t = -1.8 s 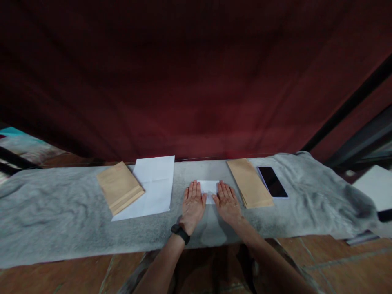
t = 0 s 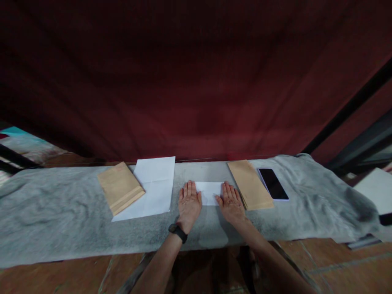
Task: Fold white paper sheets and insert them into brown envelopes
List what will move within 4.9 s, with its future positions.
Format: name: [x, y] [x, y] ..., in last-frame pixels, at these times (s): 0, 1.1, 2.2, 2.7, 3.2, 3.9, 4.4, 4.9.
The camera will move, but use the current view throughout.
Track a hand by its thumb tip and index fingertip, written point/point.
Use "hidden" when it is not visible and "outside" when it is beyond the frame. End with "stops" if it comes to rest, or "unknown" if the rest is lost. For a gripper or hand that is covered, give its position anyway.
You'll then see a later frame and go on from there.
folded white paper sheet: [209, 194] [209, 196] [210, 202] [211, 197] [210, 201] [208, 201] stops
left hand: [198, 194]/[194, 184] [198, 195]/[198, 196] [203, 198]/[205, 188] [206, 197]/[206, 186] [213, 206]/[211, 192] [210, 210]/[205, 194] [207, 207]/[203, 193] [198, 204]/[196, 190]
right hand: [218, 197]/[223, 185] [208, 212]/[211, 193] unknown

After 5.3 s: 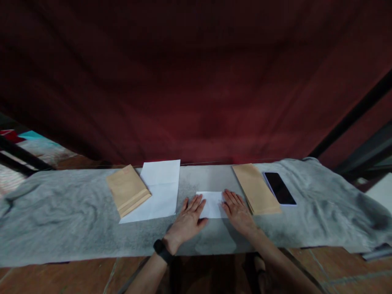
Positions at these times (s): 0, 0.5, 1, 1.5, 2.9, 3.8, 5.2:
folded white paper sheet: [212, 204] [215, 202] [213, 205] [214, 206] [209, 208] [205, 208] [219, 196]
left hand: [204, 219]/[206, 202] [200, 211]/[207, 205] [199, 197]/[197, 186] [212, 207]/[210, 195] [206, 213]/[204, 197] [202, 216]/[197, 199] [149, 194]/[150, 194]
right hand: [226, 205]/[223, 194] [236, 207]/[225, 196] [225, 203]/[225, 208] [228, 203]/[229, 202] [216, 211]/[217, 196] [218, 214]/[221, 197] [220, 211]/[223, 196]

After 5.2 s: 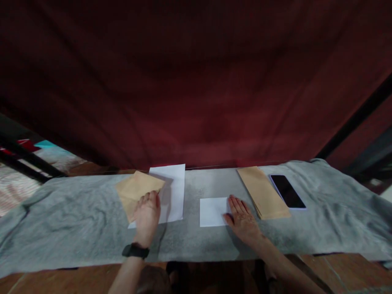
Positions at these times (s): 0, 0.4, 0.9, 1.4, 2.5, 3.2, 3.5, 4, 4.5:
folded white paper sheet: [216, 212] [216, 212] [216, 212] hidden hidden [217, 211] [217, 209] [222, 195] [225, 198]
brown envelope: [141, 189] [196, 206] [204, 219] [206, 218] [210, 218] [181, 205] [180, 207] [181, 207] [184, 208]
left hand: [157, 198]/[157, 198] [219, 227]/[225, 224] [219, 246]/[217, 202] [220, 236]/[218, 199] [215, 241]/[216, 201] [183, 216]/[183, 189] [182, 219]/[182, 190] [184, 220]/[184, 190] [187, 222]/[187, 191]
right hand: [227, 215]/[229, 200] [219, 210]/[213, 209] [225, 212]/[223, 211] [234, 209]/[229, 208] [230, 210]/[229, 209] [229, 211]/[233, 204] [231, 205]/[235, 205] [236, 193]/[240, 195] [237, 198]/[238, 202]

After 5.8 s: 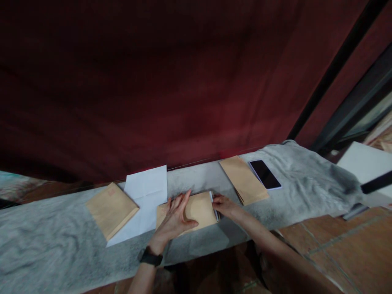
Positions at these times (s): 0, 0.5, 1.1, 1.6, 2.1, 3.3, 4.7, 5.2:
brown envelope: [187, 214] [187, 215] [187, 214] [187, 214] [197, 185] [201, 196] stops
left hand: [194, 223]/[190, 191] [199, 233]/[197, 196] [199, 229]/[197, 195] [199, 228]/[197, 195] [193, 201]/[191, 197] [191, 218]/[190, 208] [208, 185]/[207, 176] [207, 205]/[209, 194]

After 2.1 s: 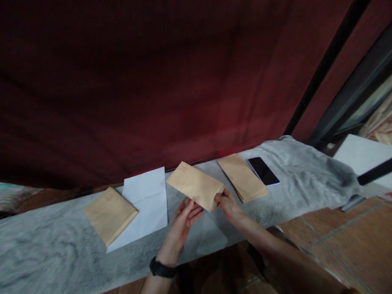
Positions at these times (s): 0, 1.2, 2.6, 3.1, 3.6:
brown envelope: [195, 185] [200, 196] stops
left hand: [192, 202]/[190, 197] [191, 219]/[189, 209] [206, 185]/[206, 175] [207, 205]/[208, 194] [200, 215]/[198, 201]
right hand: [215, 197]/[212, 190] [218, 204]/[215, 199] [211, 236]/[201, 216] [213, 227]/[202, 218] [214, 212]/[205, 209]

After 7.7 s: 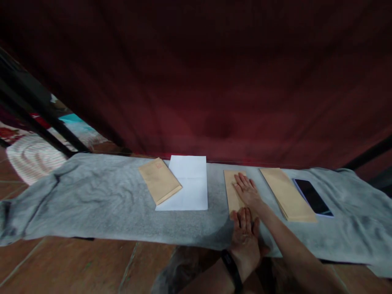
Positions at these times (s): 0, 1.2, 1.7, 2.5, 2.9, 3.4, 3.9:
left hand: [263, 243]/[257, 221] [266, 248]/[256, 220] [247, 222]/[250, 224] [246, 194]/[241, 185] [251, 188]/[247, 179] [249, 185]/[246, 177] [245, 189]/[241, 180]
right hand: [237, 187]/[234, 177] [240, 202]/[238, 188] [241, 207]/[239, 194] [240, 208]/[239, 195] [239, 209]/[238, 196] [240, 209]/[238, 198] [243, 214]/[241, 199]

